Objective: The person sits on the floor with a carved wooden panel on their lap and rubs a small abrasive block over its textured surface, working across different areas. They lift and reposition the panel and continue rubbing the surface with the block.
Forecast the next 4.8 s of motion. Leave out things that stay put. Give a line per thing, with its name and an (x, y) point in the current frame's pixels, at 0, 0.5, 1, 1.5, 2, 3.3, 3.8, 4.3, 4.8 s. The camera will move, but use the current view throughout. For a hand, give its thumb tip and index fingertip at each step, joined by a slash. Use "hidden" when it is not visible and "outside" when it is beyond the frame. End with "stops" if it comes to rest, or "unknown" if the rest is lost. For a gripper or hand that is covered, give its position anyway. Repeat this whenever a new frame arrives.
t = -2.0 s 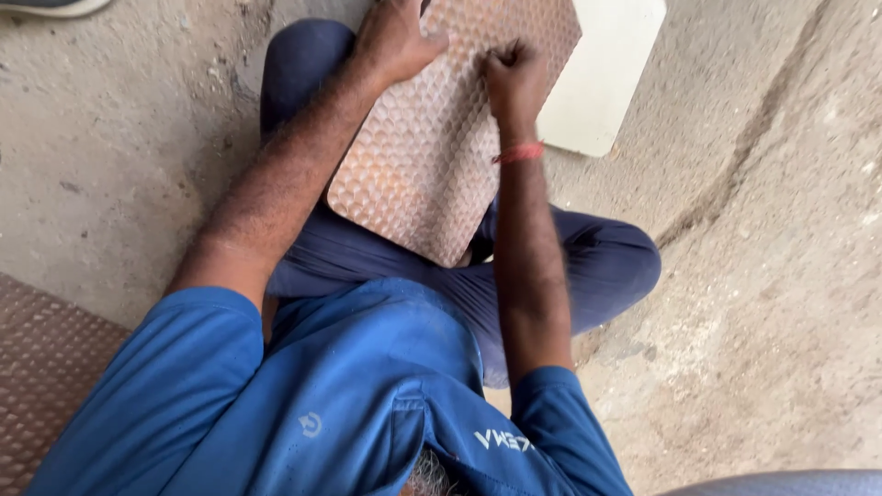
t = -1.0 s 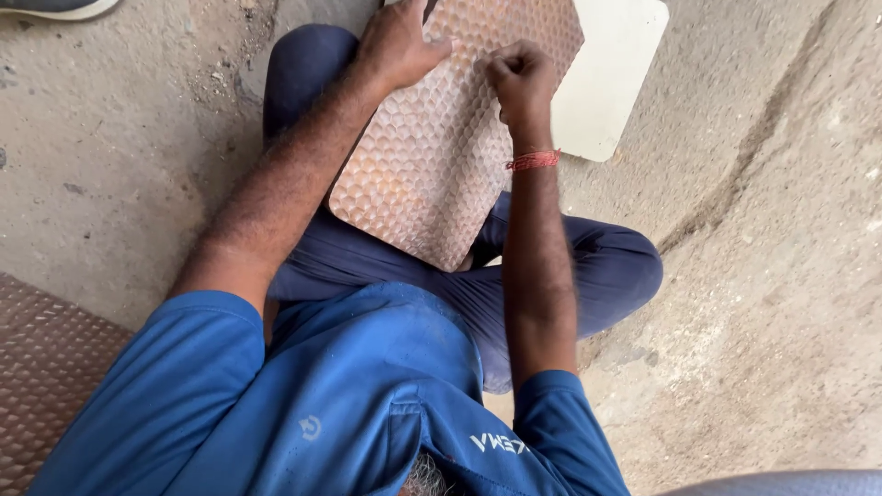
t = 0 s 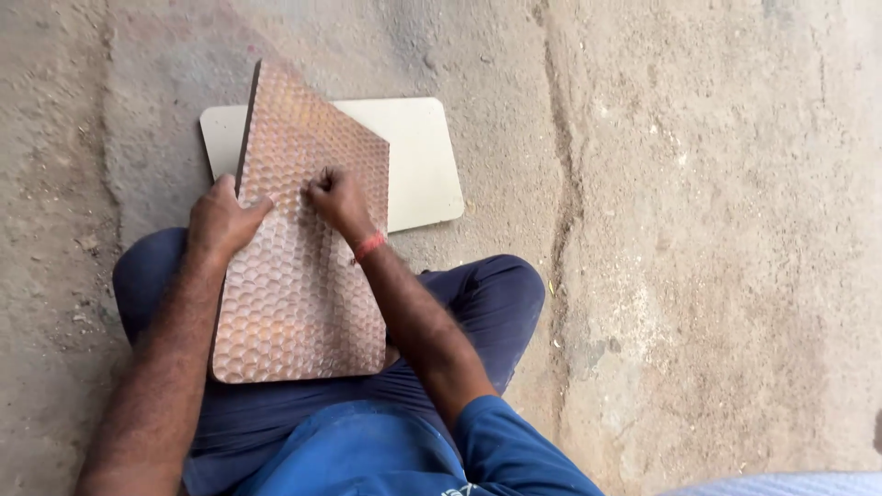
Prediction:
small brown abrasive pad: (320, 183) (328, 187) (343, 173) (340, 170) (339, 173) (338, 205) (336, 173) (339, 170) (335, 165)
left hand: (274, 201)/(240, 191) (277, 203)/(245, 189) (296, 187)/(263, 173) (297, 192)/(264, 177) (294, 192)/(262, 179) (292, 191)/(257, 176) (292, 192)/(257, 178) (290, 187)/(255, 175) (289, 185)/(254, 173)
right hand: (310, 189)/(317, 193) (312, 189)/(322, 199) (331, 178)/(342, 185) (332, 179)/(340, 185) (326, 178)/(336, 185) (333, 208)/(325, 198) (323, 177)/(329, 178) stops

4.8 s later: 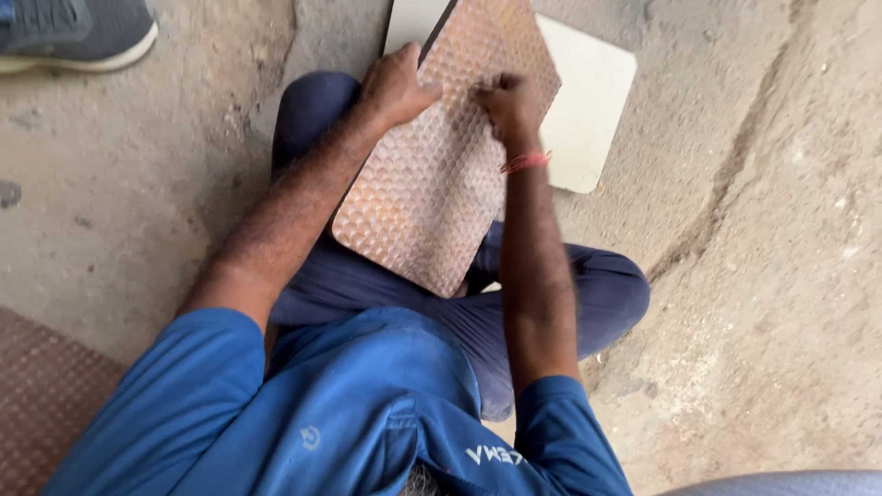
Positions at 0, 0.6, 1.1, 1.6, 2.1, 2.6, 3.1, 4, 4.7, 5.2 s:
carved brown wooden panel: (446, 138) (444, 129) (444, 128) (437, 136) (434, 136) (444, 139) (460, 166) (479, 153) (450, 329) (450, 329)
small brown abrasive pad: (496, 85) (496, 76) (492, 62) (494, 79) (476, 116) (527, 159) (537, 154) (545, 140) (533, 178) (514, 194)
left hand: (444, 86)/(415, 59) (440, 84)/(412, 55) (440, 81)/(415, 54) (438, 81)/(410, 54) (439, 83)/(410, 55) (433, 81)/(404, 37) (459, 142)/(459, 98) (451, 150)/(441, 104) (526, 148)/(522, 136) (516, 160)/(512, 147)
right hand: (476, 87)/(484, 95) (476, 83)/(484, 92) (478, 80)/(489, 81) (476, 75)/(486, 82) (475, 114)/(474, 82) (517, 147)/(520, 137) (531, 146)/(534, 135) (535, 134)/(542, 123) (540, 157)/(540, 153) (522, 169)/(512, 159)

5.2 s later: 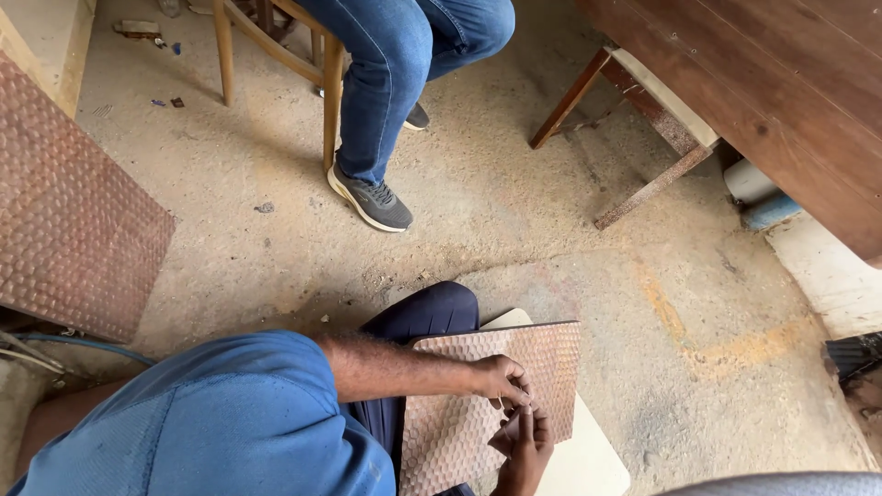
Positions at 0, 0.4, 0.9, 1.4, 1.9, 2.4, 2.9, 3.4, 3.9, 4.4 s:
small brown abrasive pad: (513, 428) (506, 416) (506, 421) (520, 423) (518, 423) (525, 417) (529, 412) (522, 409) (530, 403) (520, 408)
left hand: (526, 403)/(525, 398) (519, 400)/(517, 392) (520, 408)/(522, 396) (518, 417)/(520, 406) (532, 416)/(525, 405) (514, 431)/(525, 404) (512, 447)/(529, 399) (507, 438)/(520, 394) (514, 430)/(529, 370) (506, 432)/(522, 385)
right hand: (528, 410)/(524, 402) (494, 400)/(504, 401) (500, 406)/(513, 392) (504, 412)/(520, 420) (515, 411)/(519, 399) (529, 409)/(523, 399) (543, 406)/(539, 393) (534, 400)/(522, 395) (554, 404)/(533, 399) (529, 398)/(520, 394)

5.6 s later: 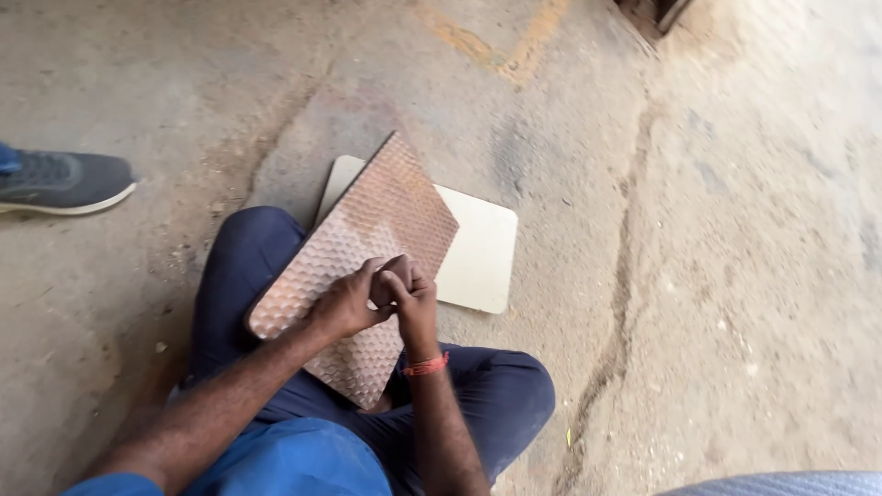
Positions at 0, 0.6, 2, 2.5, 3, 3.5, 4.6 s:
small brown abrasive pad: (391, 277) (396, 291) (424, 307) (421, 293) (404, 292) (447, 290) (416, 282)
left hand: (392, 309)/(384, 258) (389, 311)/(379, 283) (404, 305)/(407, 295) (385, 302)/(375, 294) (406, 274)/(399, 264) (359, 297)/(351, 257) (371, 227)/(356, 192)
right hand: (387, 273)/(389, 280) (393, 284)/(393, 292) (449, 298)/(429, 277) (422, 286)/(425, 266) (401, 291)/(409, 277) (452, 268)/(448, 260) (411, 279)/(408, 274)

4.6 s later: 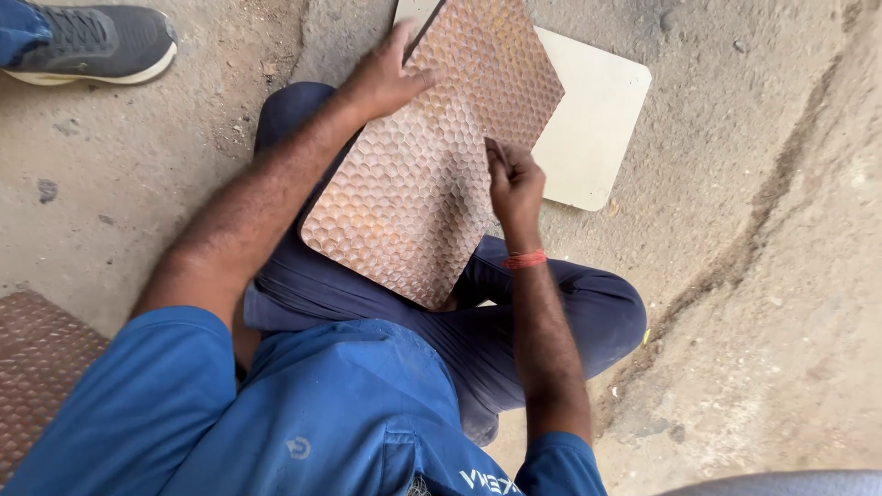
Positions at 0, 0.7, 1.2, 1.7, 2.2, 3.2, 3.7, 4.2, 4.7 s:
small brown abrasive pad: (499, 156) (465, 128) (464, 121) (468, 124) (470, 127) (467, 125) (475, 112) stops
left hand: (442, 79)/(421, 23) (444, 88)/(423, 57) stops
right hand: (492, 152)/(489, 145) (465, 120)/(471, 111) (464, 116)/(468, 107) (470, 122)/(471, 116) (476, 120)/(478, 116) (480, 110)/(479, 118) (477, 105)/(477, 107) stops

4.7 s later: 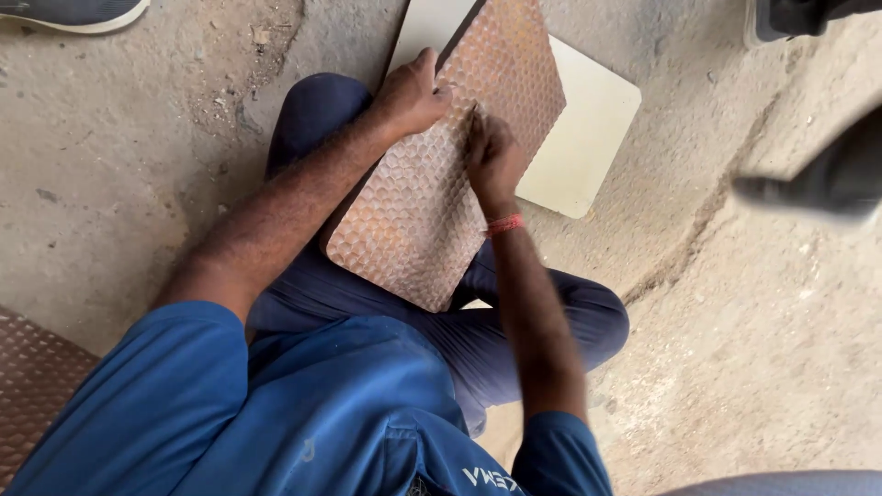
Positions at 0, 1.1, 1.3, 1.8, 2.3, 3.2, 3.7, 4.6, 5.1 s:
small brown abrasive pad: (477, 124) (483, 117) (482, 115) (481, 114) (475, 113) (511, 114) (473, 118) stops
right hand: (487, 117)/(483, 124) (487, 112)/(485, 107) (483, 111)/(478, 101) (482, 106)/(478, 106) (481, 102)/(472, 106) (502, 114)/(494, 118) (475, 122)/(476, 108) (479, 109)/(476, 100) (479, 115)/(479, 97)

